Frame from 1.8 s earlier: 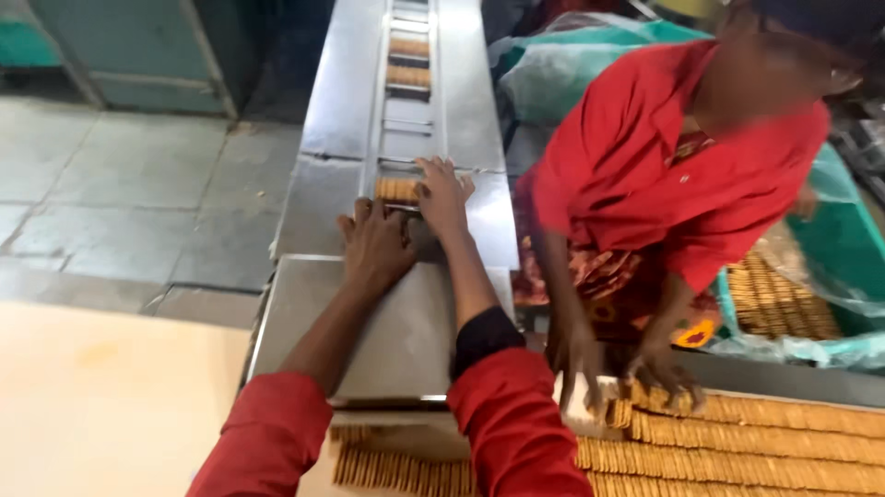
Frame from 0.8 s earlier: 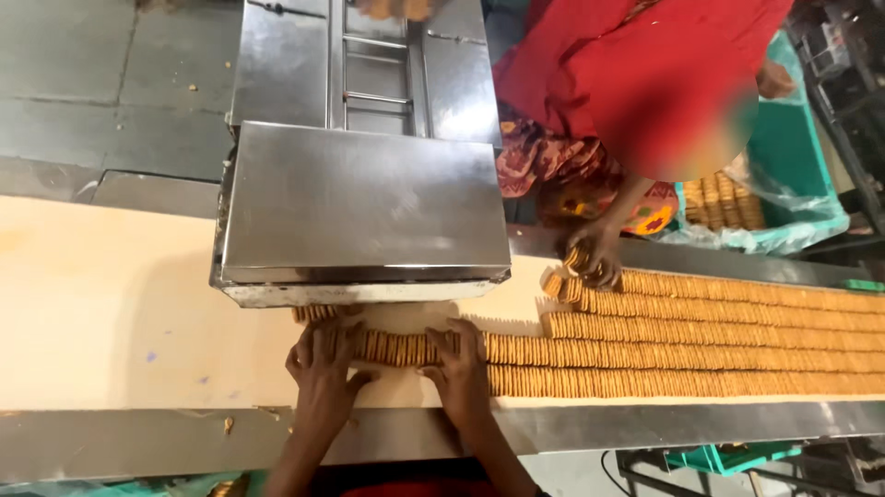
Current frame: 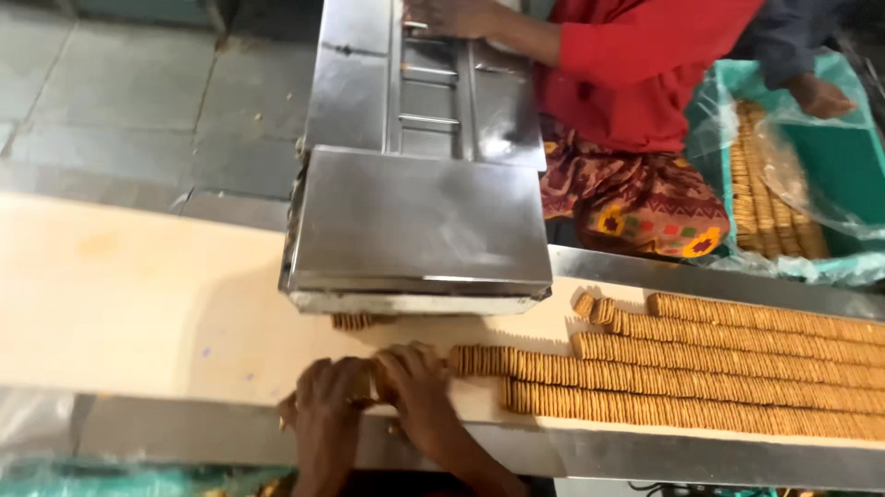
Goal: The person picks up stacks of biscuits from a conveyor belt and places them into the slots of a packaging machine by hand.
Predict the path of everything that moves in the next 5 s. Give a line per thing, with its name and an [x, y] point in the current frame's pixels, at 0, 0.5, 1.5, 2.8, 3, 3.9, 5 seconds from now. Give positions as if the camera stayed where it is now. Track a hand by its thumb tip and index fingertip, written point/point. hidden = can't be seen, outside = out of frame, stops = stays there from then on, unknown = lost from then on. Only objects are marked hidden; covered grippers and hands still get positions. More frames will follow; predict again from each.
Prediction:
stack of golden biscuits: [404, 373] [411, 125] outside hidden hidden hidden hidden
stack of golden biscuits: [346, 380] [387, 188] [407, 31] hidden hidden hidden hidden
stack of golden biscuits: hidden hidden hidden [494, 378] [500, 388] [439, 388] [414, 61]
stack of golden biscuits: hidden hidden hidden [432, 375] [434, 384] [381, 392] [421, 110]
left hand: [361, 397]/[364, 357] [420, 203]/[407, 160] [261, 319]/[238, 302] [436, 408]/[431, 366] [440, 413]/[437, 366] [390, 409]/[394, 366] [437, 129]/[433, 92]
right hand: [399, 384]/[383, 338] [397, 134]/[395, 98] [376, 352]/[380, 319] [499, 406]/[496, 379] [514, 408]/[507, 376] [423, 403]/[413, 363] [466, 88]/[474, 39]

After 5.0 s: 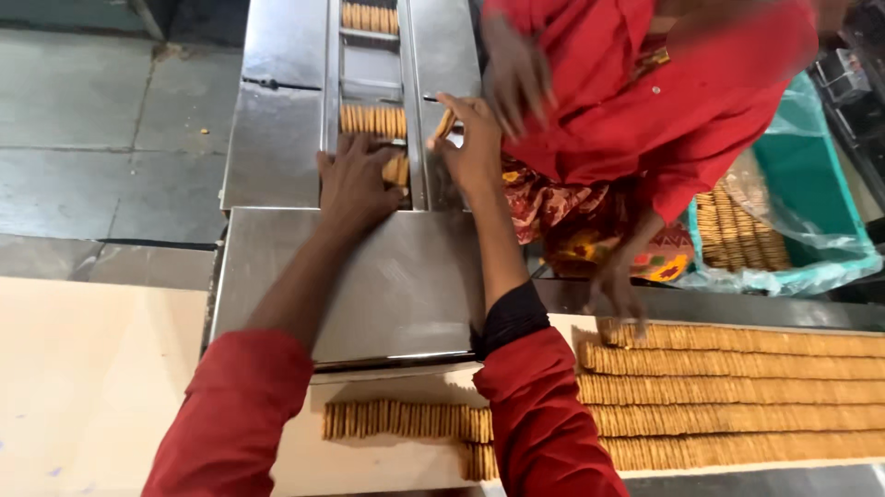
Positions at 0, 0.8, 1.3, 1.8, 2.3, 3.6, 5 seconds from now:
stack of golden biscuits: [384, 168] [368, 81] hidden hidden hidden hidden hidden
stack of golden biscuits: [422, 421] [422, 421] [386, 439] [361, 433] [365, 431] [346, 471] [384, 53]
stack of golden biscuits: [357, 418] [357, 418] [321, 441] [301, 432] [302, 428] [265, 478] [382, 103]
left hand: [400, 192]/[395, 153] [259, 452]/[266, 422] [312, 458]/[316, 405] [327, 441]/[324, 395] [329, 439]/[328, 397] [280, 462]/[276, 424] [311, 88]/[311, 60]
right hand: [433, 145]/[439, 97] outside/[393, 448] outside/[372, 446] [347, 472]/[358, 414] [381, 450]/[378, 406] [320, 458]/[300, 420] [405, 145]/[405, 118]

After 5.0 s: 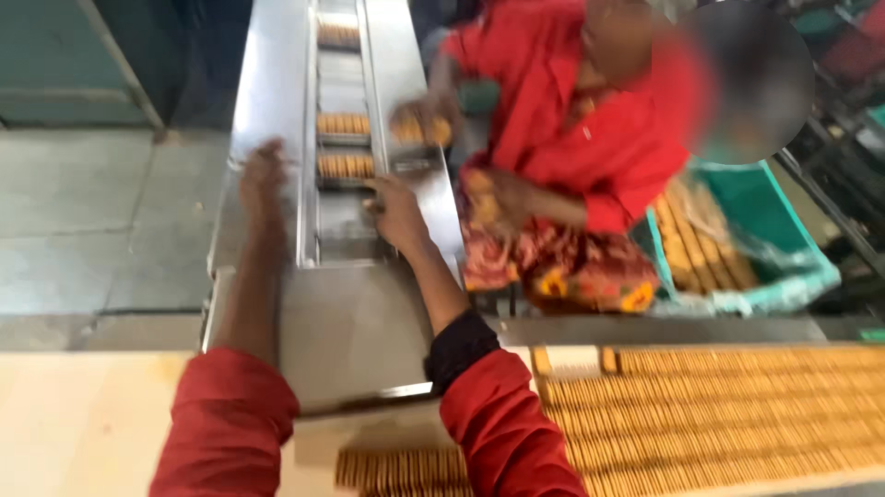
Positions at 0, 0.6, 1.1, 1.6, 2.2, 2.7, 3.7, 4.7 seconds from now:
stack of golden biscuits: hidden outside outside outside outside [344, 184] hidden hidden
stack of golden biscuits: hidden outside outside outside outside [320, 249] [331, 166] hidden
left hand: [280, 159]/[279, 136] outside outside outside outside [354, 268]/[333, 232] outside/[272, 480] outside/[289, 469]
right hand: [370, 199]/[367, 176] outside outside outside outside/[372, 487] [334, 201]/[331, 166] outside outside/[314, 468]

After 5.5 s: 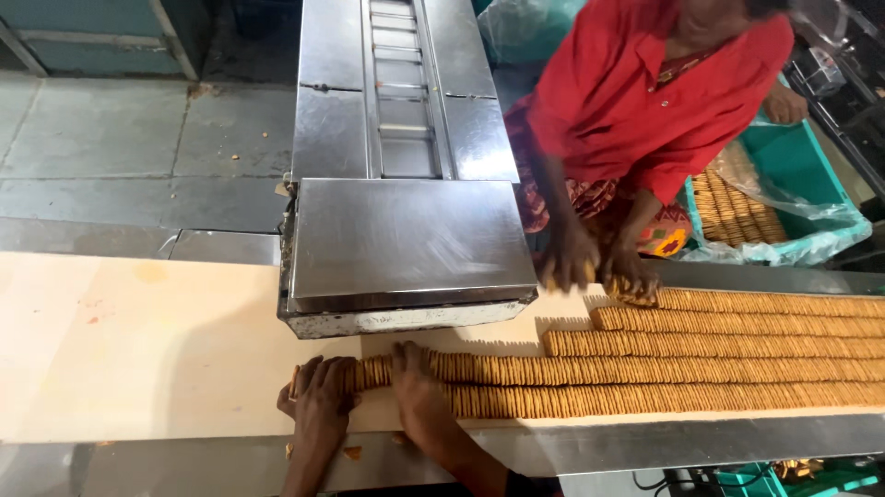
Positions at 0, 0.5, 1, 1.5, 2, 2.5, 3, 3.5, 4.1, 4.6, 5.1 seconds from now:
stack of golden biscuits: [394, 369] [413, 351] [442, 145] [411, 110] [411, 110] hidden hidden hidden hidden hidden hidden
stack of golden biscuits: [332, 377] [327, 369] [399, 195] [418, 148] [424, 73] hidden hidden hidden hidden hidden hidden
stack of golden biscuits: hidden hidden hidden hidden [511, 374] [497, 407] [486, 408] [453, 412] [426, 140] [421, 72] hidden
stack of golden biscuits: hidden hidden [465, 377] [465, 377] [465, 377] [438, 404] [425, 409] [397, 417] [411, 190] [423, 130] [417, 88]
left hand: [357, 402]/[347, 363] [357, 373]/[349, 349] [426, 219]/[406, 180] [437, 169]/[436, 132] [412, 160]/[415, 133] [440, 439]/[426, 399] [432, 445]/[419, 394] [414, 435]/[414, 397] [439, 203]/[418, 168] [439, 137]/[430, 96] [375, 379]/[369, 345]
right hand: [415, 390]/[395, 345] [394, 380]/[370, 338] [430, 168]/[421, 135] [460, 109]/[458, 90] [447, 193]/[442, 158] [515, 435]/[517, 392] [506, 419]/[496, 388] [440, 442]/[431, 395] [411, 151]/[408, 117] [456, 98]/[452, 73] [470, 379]/[475, 346]

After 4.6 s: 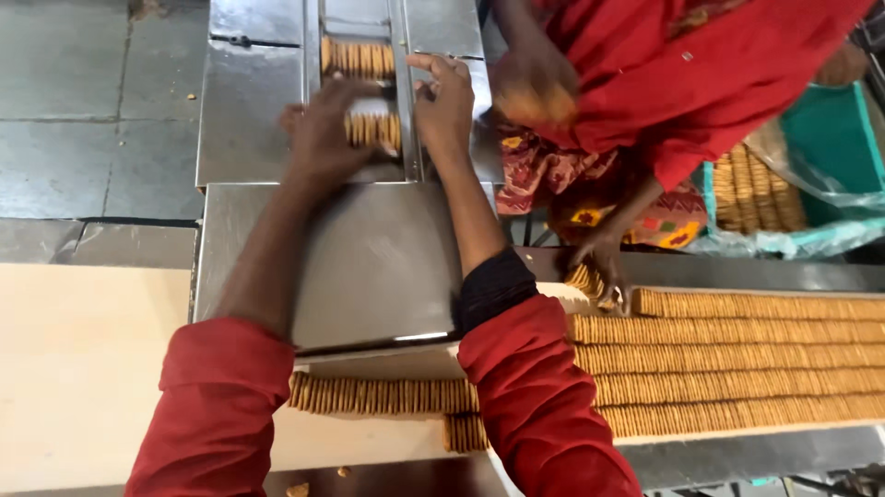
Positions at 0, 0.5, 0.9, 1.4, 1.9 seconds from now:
stack of golden biscuits: [368, 131] [358, 75] hidden hidden hidden
stack of golden biscuits: [401, 398] [401, 398] [369, 439] [313, 449] [396, 144]
stack of golden biscuits: [326, 393] [326, 393] [305, 419] [259, 443] [323, 237]
left hand: [386, 144]/[373, 89] [308, 432]/[299, 394] [293, 452]/[284, 404] [262, 469]/[265, 421] [355, 283]/[343, 224]
right hand: [417, 84]/[411, 52] [418, 434]/[427, 395] [392, 443]/[394, 404] [303, 457]/[295, 412] [376, 167]/[365, 123]

